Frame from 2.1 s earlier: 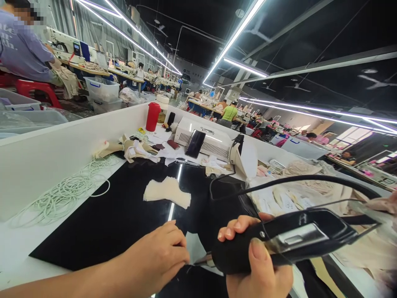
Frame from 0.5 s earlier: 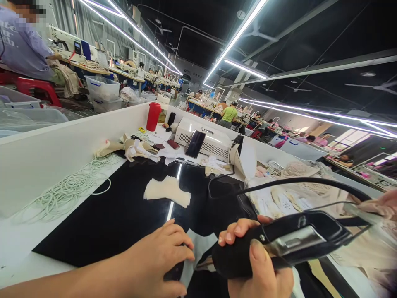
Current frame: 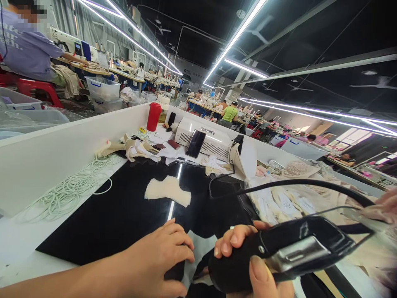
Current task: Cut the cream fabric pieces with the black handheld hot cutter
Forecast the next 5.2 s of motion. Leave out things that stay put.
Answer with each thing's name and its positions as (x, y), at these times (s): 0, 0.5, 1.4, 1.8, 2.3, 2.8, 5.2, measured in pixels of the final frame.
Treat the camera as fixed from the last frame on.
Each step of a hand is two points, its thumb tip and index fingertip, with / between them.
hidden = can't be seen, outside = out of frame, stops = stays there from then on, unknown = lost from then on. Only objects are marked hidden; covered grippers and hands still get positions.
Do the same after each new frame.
black handheld hot cutter: (280, 253) (288, 233) (290, 230) (290, 223) (347, 228) stops
thin cream fabric piece: (198, 251) (198, 255) (196, 255) (192, 250) (190, 252) (175, 208) hidden
left hand: outside/(197, 273) outside/(207, 263) outside/(208, 264) (177, 244)/(188, 236) (182, 242)/(183, 247) (176, 214)/(179, 198) (239, 287)/(242, 287)
right hand: (258, 246)/(257, 224) (260, 219)/(271, 213) (265, 215)/(275, 211) (269, 215)/(272, 208) (247, 238)/(243, 225) unknown

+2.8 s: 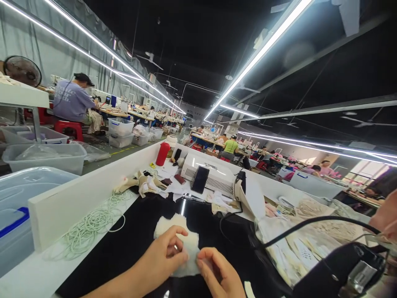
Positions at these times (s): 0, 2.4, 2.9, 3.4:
left hand: (186, 258)/(188, 239) outside outside outside

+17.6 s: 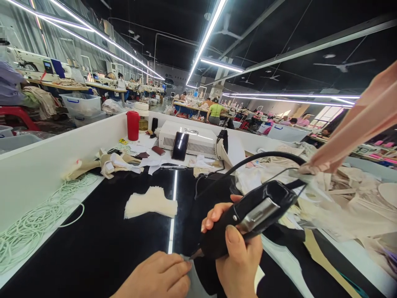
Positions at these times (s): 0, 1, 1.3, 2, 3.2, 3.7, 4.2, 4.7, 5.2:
black handheld hot cutter: (247, 219) (233, 214) (241, 211) (315, 261) (308, 272) (307, 270) (305, 261) (307, 265) (305, 267)
left hand: (194, 289)/(187, 283) (188, 280)/(188, 280) (193, 292)/(191, 284) outside/(197, 285) outside outside/(219, 297) outside outside outside/(218, 297)
right hand: (226, 222)/(231, 201) (213, 215)/(219, 198) (218, 217)/(226, 197) (299, 266)/(286, 233) (294, 280)/(282, 241) (292, 278)/(279, 241) (292, 266)/(284, 236) (290, 267)/(281, 239) (293, 276)/(280, 239)

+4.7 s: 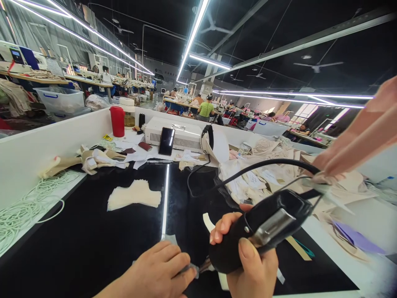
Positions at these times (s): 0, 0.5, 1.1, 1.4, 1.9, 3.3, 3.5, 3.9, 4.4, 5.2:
black handheld hot cutter: (259, 230) (257, 231) (207, 221) (184, 215) (175, 211) (213, 203) (207, 202) (206, 203) (201, 211) (203, 217)
thin cream fabric piece: (181, 258) (181, 257) (159, 256) (151, 266) (148, 267) (171, 259) (166, 259) (164, 260) (163, 265) (162, 265)
left hand: (196, 295)/(194, 270) (193, 293)/(195, 269) (130, 285)/(146, 259) (132, 278)/(142, 262) (128, 262)/(141, 259) (150, 285)/(172, 244) (150, 293)/(171, 244) (151, 297)/(172, 243) outside/(172, 244) outside/(171, 246)
right hand: (241, 230)/(241, 211) (240, 234)/(239, 211) (173, 234)/(193, 199) (157, 221)/(173, 198) (151, 214)/(165, 198) (190, 202)/(200, 190) (185, 201)/(195, 190) (182, 200)/(194, 191) (177, 211)/(188, 196) (179, 220)/(189, 198)

